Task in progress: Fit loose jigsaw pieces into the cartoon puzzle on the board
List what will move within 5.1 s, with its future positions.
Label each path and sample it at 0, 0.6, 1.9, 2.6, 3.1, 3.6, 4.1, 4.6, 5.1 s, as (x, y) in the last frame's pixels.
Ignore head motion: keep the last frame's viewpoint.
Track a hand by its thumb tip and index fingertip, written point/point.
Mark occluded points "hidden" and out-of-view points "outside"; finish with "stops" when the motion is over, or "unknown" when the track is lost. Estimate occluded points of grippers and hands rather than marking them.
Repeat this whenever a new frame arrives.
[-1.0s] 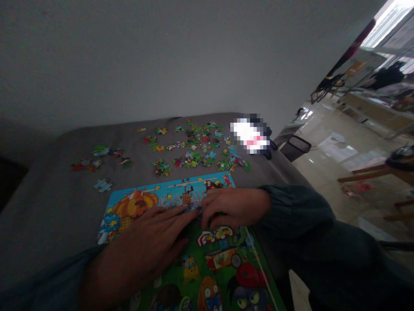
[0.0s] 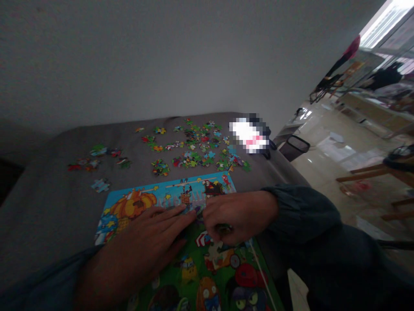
orange and green jigsaw piece: (170, 147) (170, 147) (170, 147) (170, 147) (170, 147) (170, 147) (170, 147) (170, 147) (156, 139)
left hand: (184, 237)/(198, 217) (184, 239)/(198, 222) (182, 238)/(198, 225) (181, 241)/(198, 229) (181, 240)/(197, 232) (183, 239)/(195, 234) (182, 239)/(197, 232) (154, 161)/(158, 153) (165, 146)/(160, 144)
right hand: (224, 241)/(219, 244) (227, 230)/(212, 221) (225, 223)/(219, 209) (222, 226)/(218, 211) (221, 224)/(219, 212) (221, 227)/(219, 215) (217, 207)/(217, 204) (214, 166)/(212, 166) (215, 167)/(211, 167)

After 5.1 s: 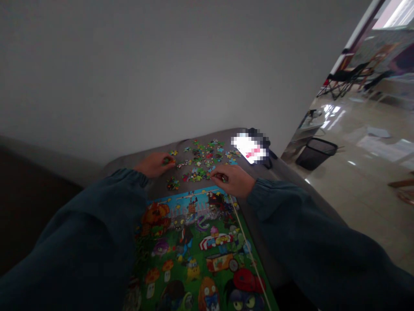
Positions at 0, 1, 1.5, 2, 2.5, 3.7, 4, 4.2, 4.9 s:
orange and green jigsaw piece: (169, 161) (200, 236) (201, 226) (168, 215) (170, 231) (174, 230) (174, 230) (174, 231) (184, 228)
left hand: (177, 165)/(174, 163) (203, 243)/(203, 242) (199, 229)/(201, 231) (169, 220)/(169, 222) (173, 234)/(173, 235) (174, 233)/(175, 238) (174, 233)/(175, 238) (173, 234)/(175, 238) (180, 227)/(188, 213)
right hand: (214, 180)/(211, 180) (209, 192)/(207, 193) (209, 202)/(208, 201) (197, 244)/(196, 218) (198, 243)/(196, 219) (197, 238)/(200, 236) (201, 233)/(200, 237) (202, 233)/(200, 236) (189, 235)/(178, 223)

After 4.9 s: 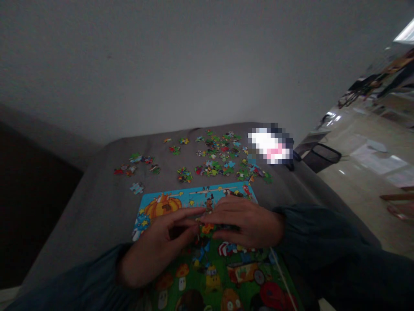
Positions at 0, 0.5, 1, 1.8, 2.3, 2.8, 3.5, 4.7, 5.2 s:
orange and green jigsaw piece: (206, 230) (219, 218) (166, 277) (163, 283) (165, 283) (182, 268) stops
left hand: (200, 227)/(206, 211) (181, 240)/(193, 208) (170, 248)/(185, 210) (167, 241)/(185, 210) (163, 240)/(184, 210) (165, 242)/(181, 206) (163, 239)/(181, 209) (187, 254)/(204, 223) (195, 268)/(211, 235)
right hand: (214, 240)/(200, 223) (220, 223)/(206, 208) (167, 281)/(160, 279) (160, 287)/(158, 289) (161, 282)/(162, 284) (221, 223)/(218, 213) (237, 244)/(219, 230) (261, 147)/(254, 146) (254, 155)/(249, 147)

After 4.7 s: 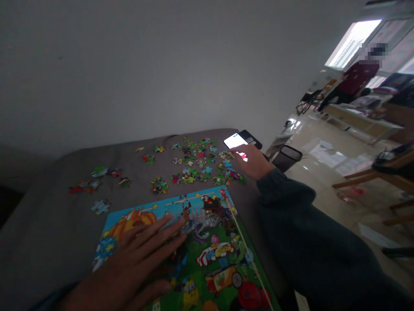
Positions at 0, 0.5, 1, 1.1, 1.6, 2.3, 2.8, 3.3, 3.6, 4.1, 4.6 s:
left hand: (164, 276)/(180, 238) (173, 290)/(189, 248) (169, 285)/(187, 247) (166, 278)/(185, 245) (164, 262)/(185, 235) (161, 254)/(184, 239) (160, 254)/(183, 240) (161, 258)/(184, 243) stops
right hand: (234, 154)/(228, 152) (230, 161)/(225, 154) (225, 157)/(222, 154) (223, 156)/(220, 151) (216, 167)/(213, 161) (215, 259)/(203, 256) (214, 262)/(200, 252) (213, 263)/(201, 250) (212, 264)/(200, 249) (215, 255)/(214, 239) (214, 253)/(213, 241)

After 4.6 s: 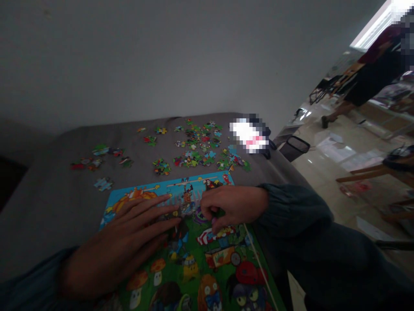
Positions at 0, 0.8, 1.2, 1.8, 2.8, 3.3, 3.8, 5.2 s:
small stack of green jigsaw pieces: (161, 167) (161, 167) (161, 167) (165, 167) (133, 204) (146, 226) (150, 229) (145, 204)
green and yellow jigsaw piece: hidden hidden hidden hidden (195, 210) (205, 271) (197, 278) hidden
left hand: (161, 236)/(182, 223) (145, 200)/(156, 188) (164, 173)/(173, 162) (170, 170)/(170, 163) (137, 194)/(138, 195) (171, 233)/(166, 234) (170, 233)/(175, 228) (153, 199)/(157, 194)
right hand: (213, 234)/(213, 222) (192, 167)/(187, 159) (196, 168)/(186, 162) (194, 171)/(191, 173) (194, 203)/(185, 200) (208, 268)/(205, 264) (201, 281)/(192, 276) outside

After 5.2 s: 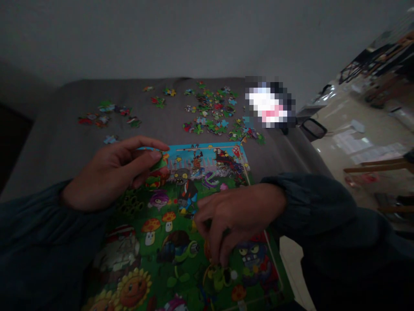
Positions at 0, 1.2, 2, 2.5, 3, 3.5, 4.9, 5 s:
small stack of green jigsaw pieces: (154, 161) (154, 160) (167, 172) (174, 177) (177, 180) (180, 178) (179, 187) (179, 187)
green jigsaw piece: hidden hidden hidden (186, 183) (190, 191) (190, 195) (209, 298) (207, 293)
left hand: (163, 155)/(167, 152) (165, 156)/(168, 152) (173, 169)/(180, 165) (187, 184)/(193, 168) (184, 182)/(194, 173) (185, 180)/(187, 175) (185, 181)/(186, 188) (184, 182)/(185, 189)
right hand: (225, 272)/(217, 266) (210, 264)/(196, 248) (206, 254)/(211, 237) (193, 194)/(183, 182) (196, 196)/(188, 191) (195, 204)/(191, 197) (220, 310)/(219, 306) (218, 306)/(215, 299)

